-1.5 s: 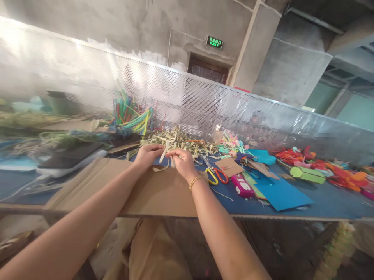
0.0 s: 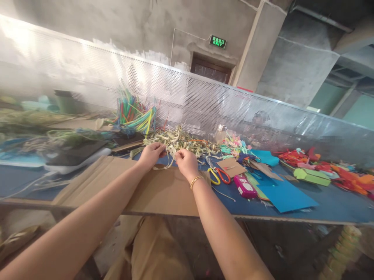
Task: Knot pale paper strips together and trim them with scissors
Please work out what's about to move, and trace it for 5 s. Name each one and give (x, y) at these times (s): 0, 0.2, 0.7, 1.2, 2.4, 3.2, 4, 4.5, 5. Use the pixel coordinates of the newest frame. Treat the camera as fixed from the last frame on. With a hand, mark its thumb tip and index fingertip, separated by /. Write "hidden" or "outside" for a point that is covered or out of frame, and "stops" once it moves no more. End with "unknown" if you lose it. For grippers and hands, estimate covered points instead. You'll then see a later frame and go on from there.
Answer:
left hand: (168, 147)/(166, 150) (170, 148)/(166, 148) (171, 150)/(168, 149) (174, 153)/(171, 154) (174, 152)/(170, 152) (174, 152)/(170, 153) (175, 157)/(172, 157) (175, 155)/(171, 156) (173, 158)/(170, 158)
right hand: (175, 154)/(174, 158) (176, 153)/(175, 156) (170, 153)/(168, 156) (175, 151)/(173, 150) (185, 142)/(182, 145) (175, 152)/(174, 153) (175, 155)/(173, 155) stops

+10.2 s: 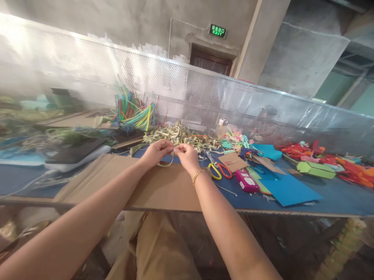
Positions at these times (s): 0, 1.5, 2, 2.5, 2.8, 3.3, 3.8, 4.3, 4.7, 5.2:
pale knotted paper strip: (174, 153) (174, 148) (176, 153) (173, 147) (173, 147) (173, 148) (173, 148) (173, 147) (174, 146) (170, 148)
right hand: (174, 149)/(175, 151) (179, 149)/(180, 150) (176, 148)/(179, 149) (173, 148)/(173, 142) (180, 149)/(174, 141) (180, 148)/(173, 143) (180, 147)/(173, 143) (182, 146)/(175, 143) (183, 146)/(176, 139) (171, 150)/(173, 156)

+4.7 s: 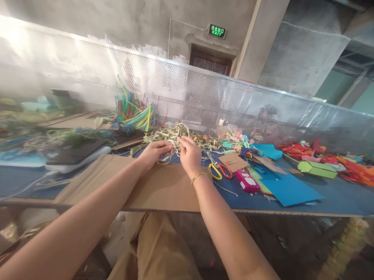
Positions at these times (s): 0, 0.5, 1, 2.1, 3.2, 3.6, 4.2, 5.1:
pale knotted paper strip: (175, 146) (170, 149) (168, 149) (170, 152) (170, 149) (173, 152) (177, 153) (176, 153)
right hand: (183, 147)/(177, 139) (171, 151)/(174, 157) (170, 156)/(171, 160) (178, 148)/(177, 153) (180, 149)/(180, 153) (179, 145)/(179, 149) (181, 146)/(182, 150) (177, 147)/(178, 150)

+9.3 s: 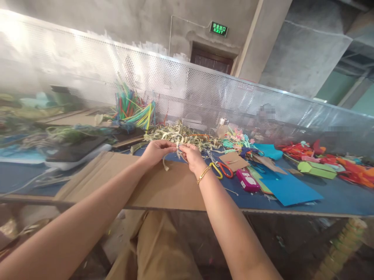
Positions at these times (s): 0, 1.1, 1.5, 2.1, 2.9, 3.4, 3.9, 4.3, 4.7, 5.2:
left hand: (179, 150)/(177, 149) (177, 149)/(174, 149) (177, 149)/(174, 149) (176, 147)/(174, 147) (174, 146)/(175, 148) (175, 146)/(176, 147) (173, 145)/(173, 146) (179, 148)/(177, 149) stops

